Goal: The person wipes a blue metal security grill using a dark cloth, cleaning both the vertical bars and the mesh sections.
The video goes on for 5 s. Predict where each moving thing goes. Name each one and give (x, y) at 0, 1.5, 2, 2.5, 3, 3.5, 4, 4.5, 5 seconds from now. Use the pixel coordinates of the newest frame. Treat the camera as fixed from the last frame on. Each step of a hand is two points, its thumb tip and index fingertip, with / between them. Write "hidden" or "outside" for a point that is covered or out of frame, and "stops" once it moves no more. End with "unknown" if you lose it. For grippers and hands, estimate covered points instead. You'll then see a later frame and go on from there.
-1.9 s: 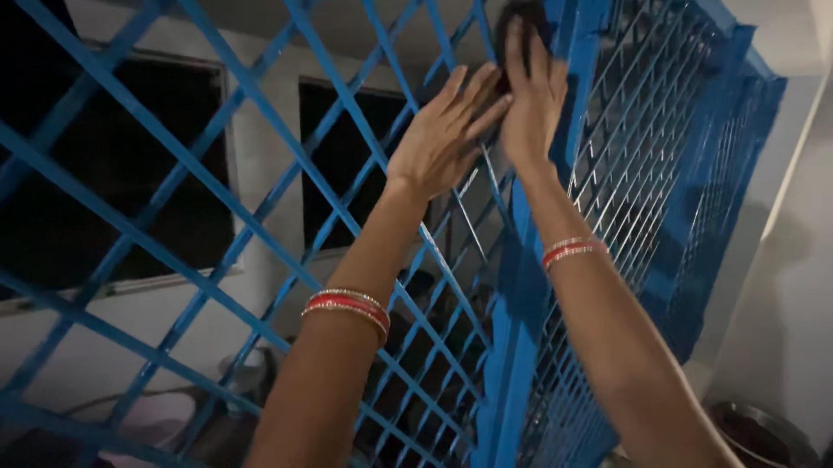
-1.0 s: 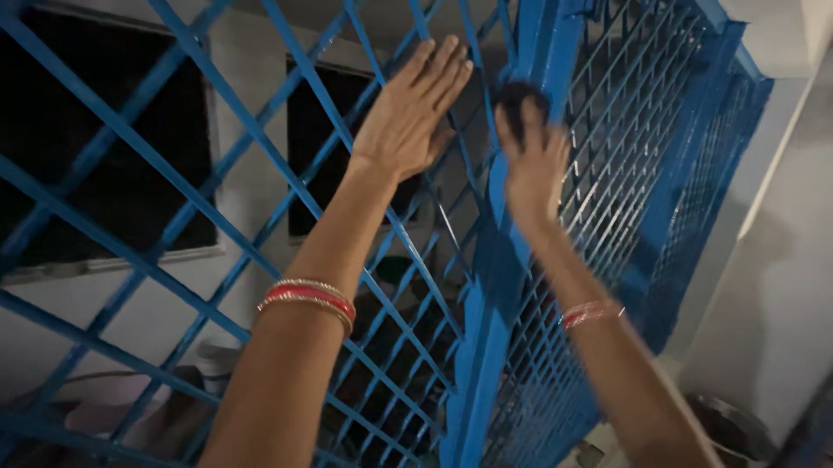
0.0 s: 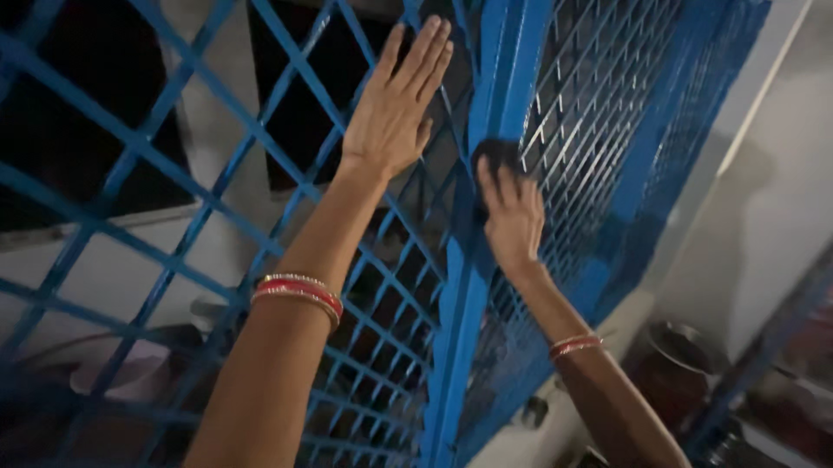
dark cleaning cloth: (496, 166) (446, 56) (465, 148) (470, 98) (469, 172) (463, 158) (383, 68) (450, 258) (382, 108)
left hand: (431, 114)/(451, 37) (422, 162)/(439, 93) (405, 167)/(418, 94) (407, 167)/(418, 98) (392, 182)/(395, 95) (392, 168)/(371, 83) (384, 170)/(329, 75) (378, 201)/(369, 97) (352, 165)/(334, 94)
right hand: (501, 205)/(483, 159) (455, 71)/(431, 5) (478, 183)/(477, 128) (471, 148)/(452, 87) (480, 178)/(477, 138) (456, 215)/(440, 158) (395, 159)/(369, 71) (448, 296)/(440, 242) (370, 179)/(360, 117)

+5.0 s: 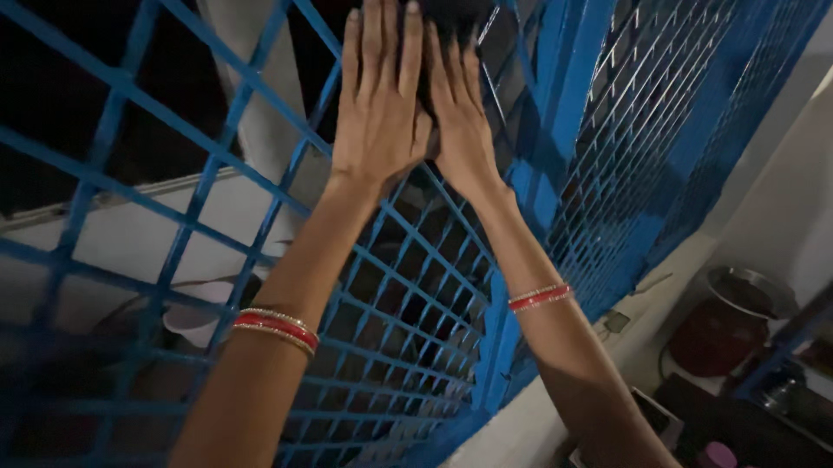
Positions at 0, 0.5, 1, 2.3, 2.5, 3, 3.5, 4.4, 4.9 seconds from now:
dark cleaning cloth: (453, 26) (491, 135) (477, 78) (517, 165) (513, 145) (493, 115) (534, 111) (492, 213) (475, 188)
left hand: (426, 90)/(409, 11) (437, 116)/(431, 35) (419, 127)/(413, 62) (412, 125)/(410, 78) (409, 125)/(405, 79) (412, 127)/(407, 71) (418, 126)/(409, 73) (416, 129)/(407, 73) (441, 125)/(412, 63)
right hand: (437, 107)/(433, 36) (474, 188)/(499, 121) (481, 139)/(465, 76) (510, 232)/(510, 168) (502, 198)/(533, 117) (491, 186)/(483, 117) (529, 150)/(569, 75) (487, 252)/(514, 189) (480, 237)/(471, 186)

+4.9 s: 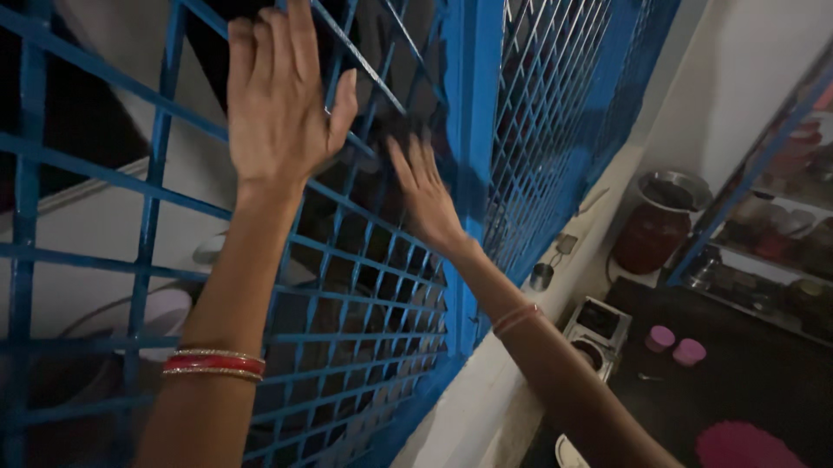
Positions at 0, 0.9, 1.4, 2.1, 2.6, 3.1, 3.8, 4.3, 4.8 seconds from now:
dark cleaning cloth: (401, 143) (367, 108) (422, 209) (415, 183) (320, 290) (192, 133) (263, 131) (395, 238) (381, 183)
left hand: (339, 75)/outside (277, 130)/(211, 42) (275, 124)/(213, 57) (276, 157)/(226, 98) (356, 302)/(293, 243) (258, 138)/(278, 99) (291, 180)/(327, 141) (405, 254)/(430, 238) (397, 210)/(407, 179)
right hand: (417, 195)/(396, 142) (385, 183)/(360, 114) (411, 215)/(440, 184) (411, 235)/(427, 175) (376, 337)/(322, 251) (429, 153)/(474, 118) (462, 192)/(468, 158) (447, 255)/(451, 224) (460, 266)/(453, 252)

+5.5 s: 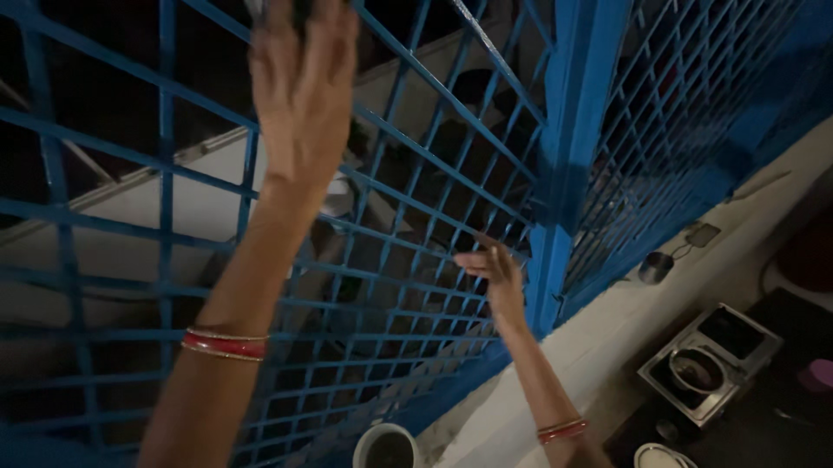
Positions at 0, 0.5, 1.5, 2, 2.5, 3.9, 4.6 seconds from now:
dark cleaning cloth: (302, 16) (448, 164) (460, 157) (253, 87) (446, 189) (249, 143) (215, 170)
left hand: (354, 75)/(353, 11) (485, 180)/(494, 161) (487, 189)/(492, 170) (225, 32)/outside (467, 203)/(487, 186) (279, 196)/(308, 164) (237, 210)/(257, 195)
right hand: (495, 247)/(477, 236) (537, 265)/(518, 259) (466, 207)/(479, 185) (464, 202)/(481, 180) (466, 213)/(474, 190) (461, 205)/(477, 182) (458, 207)/(480, 187)

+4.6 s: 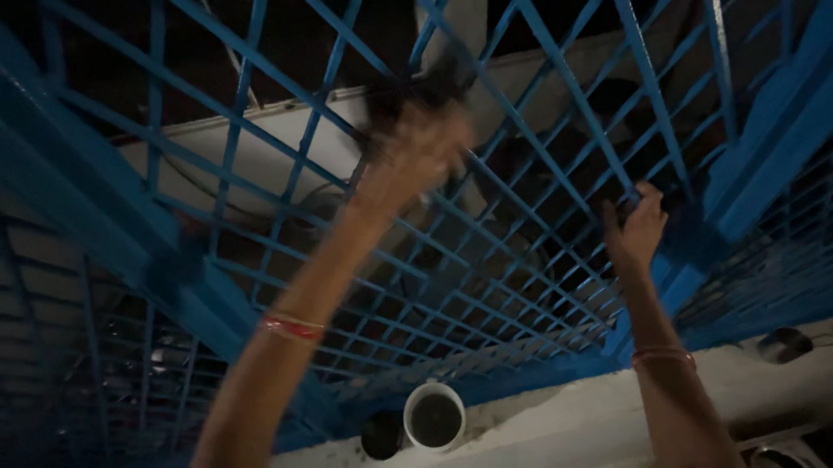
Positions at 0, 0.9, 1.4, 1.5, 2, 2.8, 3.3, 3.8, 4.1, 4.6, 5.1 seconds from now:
dark cleaning cloth: (410, 104) (453, 185) (437, 239) (466, 255) (353, 183) (348, 217) (377, 264) (381, 290) (241, 245) (496, 328) (372, 211)
left hand: (413, 145)/(436, 136) (472, 227)/(490, 217) (482, 259)/(494, 236) (502, 286)/(516, 260) (358, 198)/(365, 177) (346, 229)/(354, 210) (396, 291)/(406, 268) (365, 292)/(392, 303) (226, 346)/(249, 295) (324, 337)/(353, 316) (337, 309)/(360, 285)
right hand: (604, 203)/(636, 189) (604, 204)/(634, 189) (607, 204)/(635, 188) (607, 204)/(636, 189) (602, 199)/(635, 186) (443, 203)/(442, 180) (442, 199)/(448, 184) (372, 313)/(379, 270) (255, 262)/(220, 256) (506, 348)/(478, 342) (375, 236)/(353, 233)

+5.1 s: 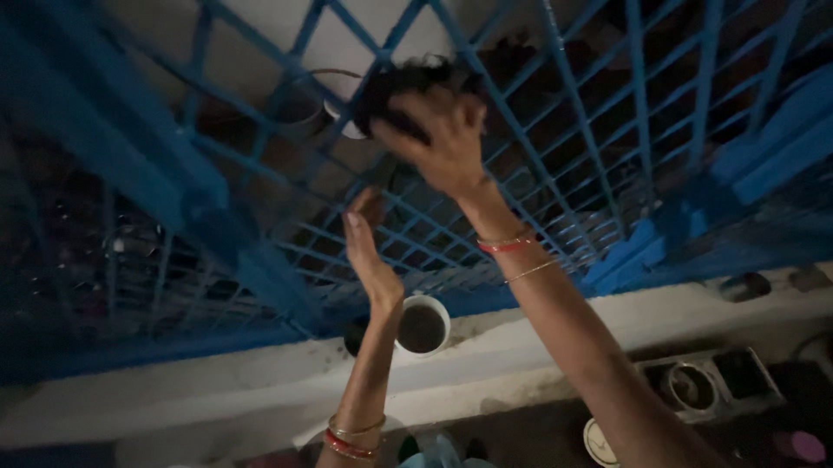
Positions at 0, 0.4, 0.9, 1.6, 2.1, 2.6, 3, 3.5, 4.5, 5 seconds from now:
dark cleaning cloth: (404, 99) (496, 202) (473, 75) (563, 196) (564, 169) (603, 184) (597, 146) (645, 164) (697, 152) (698, 124)
left hand: (352, 217)/(376, 192) (408, 217)/(420, 199) (430, 132)/(414, 90) (446, 154)/(444, 95) (514, 193)/(532, 133) (560, 210)/(581, 140) (578, 169)/(589, 123) (591, 189)/(613, 138) (653, 192)/(687, 139) (626, 180)/(647, 130)
right hand: (402, 133)/(379, 124) (493, 222)/(478, 216) (451, 104)/(463, 79) (561, 218)/(562, 191) (568, 178)/(565, 161) (601, 180)/(638, 154) (581, 155)/(620, 132) (643, 176)/(677, 154) (687, 157)/(726, 139) (725, 115)/(735, 108)

